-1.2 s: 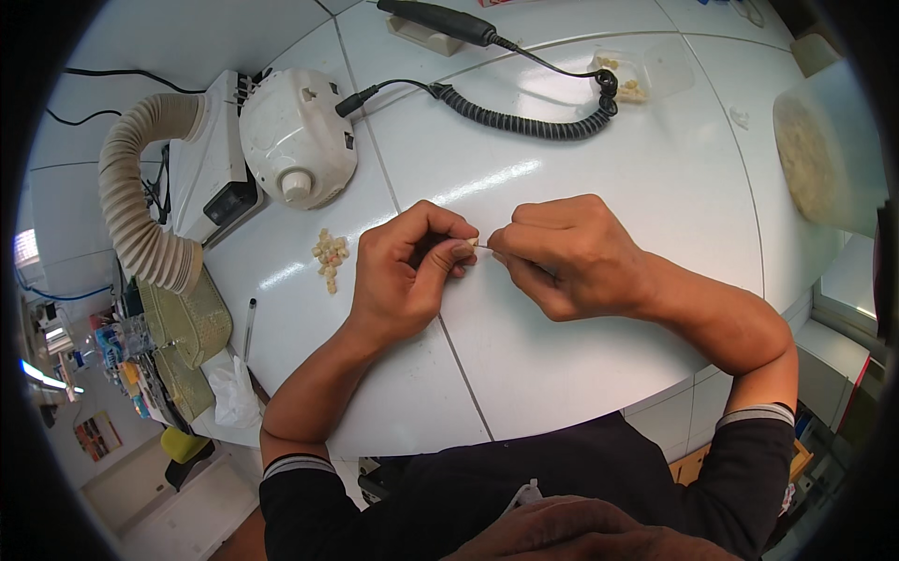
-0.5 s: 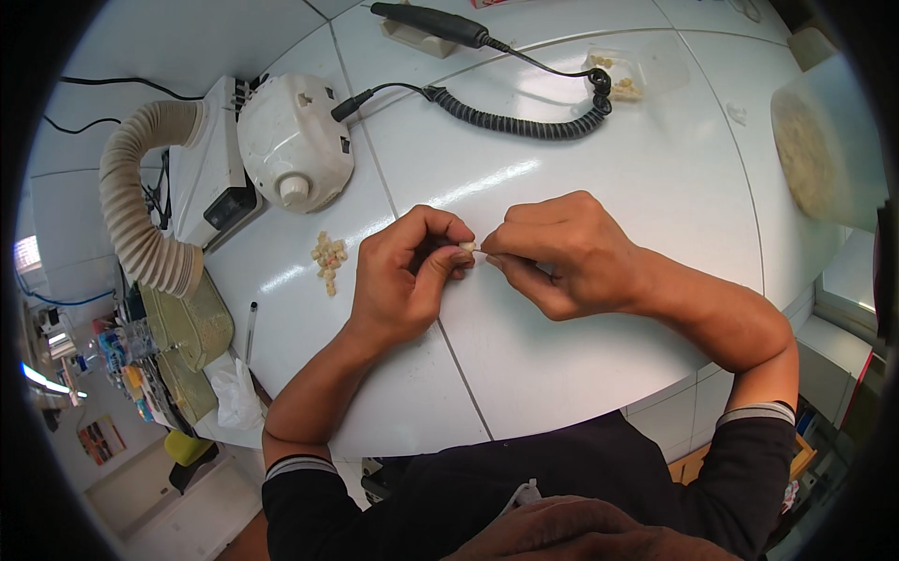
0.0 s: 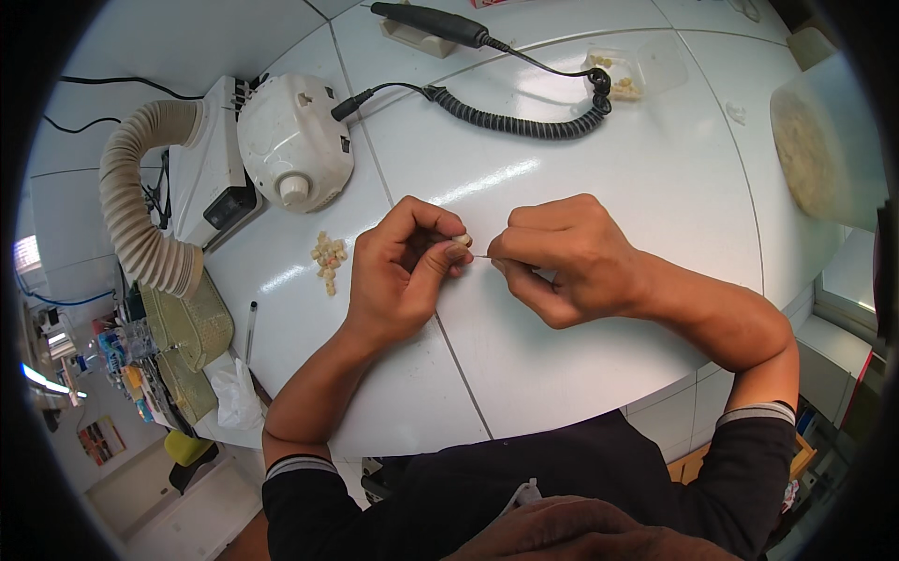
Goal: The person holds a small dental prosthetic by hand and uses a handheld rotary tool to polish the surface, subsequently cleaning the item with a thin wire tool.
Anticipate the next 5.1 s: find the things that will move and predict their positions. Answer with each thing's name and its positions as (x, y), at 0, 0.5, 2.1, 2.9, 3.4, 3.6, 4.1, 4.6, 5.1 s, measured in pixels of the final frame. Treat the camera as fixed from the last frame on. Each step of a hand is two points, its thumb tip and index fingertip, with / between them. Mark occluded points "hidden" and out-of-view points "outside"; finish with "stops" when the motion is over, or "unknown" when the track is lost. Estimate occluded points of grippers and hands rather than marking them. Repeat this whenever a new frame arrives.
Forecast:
thin metal wire tool: (485, 257) (490, 238) (487, 225) (486, 236) (486, 242) (486, 243) (490, 236) (488, 235) (484, 244)
left hand: (457, 243)/(455, 233) (458, 247)/(459, 229) (474, 255)/(467, 241) (468, 251)/(462, 235) (467, 248)/(461, 230) (470, 249)/(464, 234) (471, 248)/(471, 233) (470, 254)/(465, 226) (470, 256)/(469, 231)
right hand: (515, 256)/(506, 256) (524, 243)/(518, 241) (510, 238)/(519, 239) (513, 241)/(514, 241) (511, 247)/(505, 243) (510, 246)/(507, 244) (513, 241)/(511, 240) (506, 241)/(508, 241) (500, 249)/(500, 243)

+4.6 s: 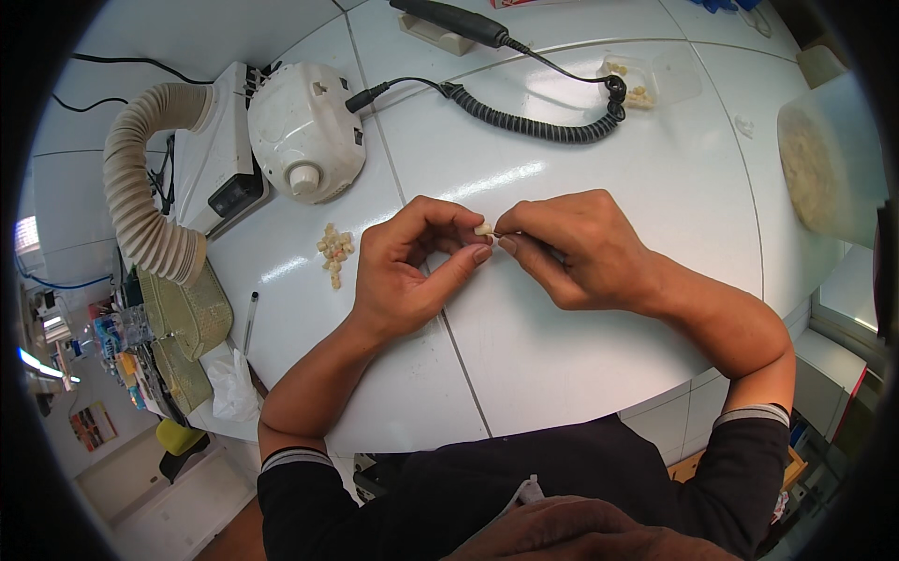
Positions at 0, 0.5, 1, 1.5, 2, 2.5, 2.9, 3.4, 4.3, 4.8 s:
left hand: (479, 252)/(474, 224) (479, 254)/(478, 229) (475, 248)/(470, 232) (473, 252)/(470, 240) (481, 251)/(480, 232) (480, 249)/(481, 230) (476, 249)/(480, 231) (472, 239)/(475, 227) (466, 215)/(475, 215) (468, 215)/(476, 216)
right hand: (515, 241)/(517, 241) (509, 249)/(510, 242) (522, 245)/(505, 238) (520, 249)/(520, 250) (523, 248)/(529, 249) (526, 247)/(535, 247) (526, 245)/(533, 245) (521, 243)/(517, 238) stops

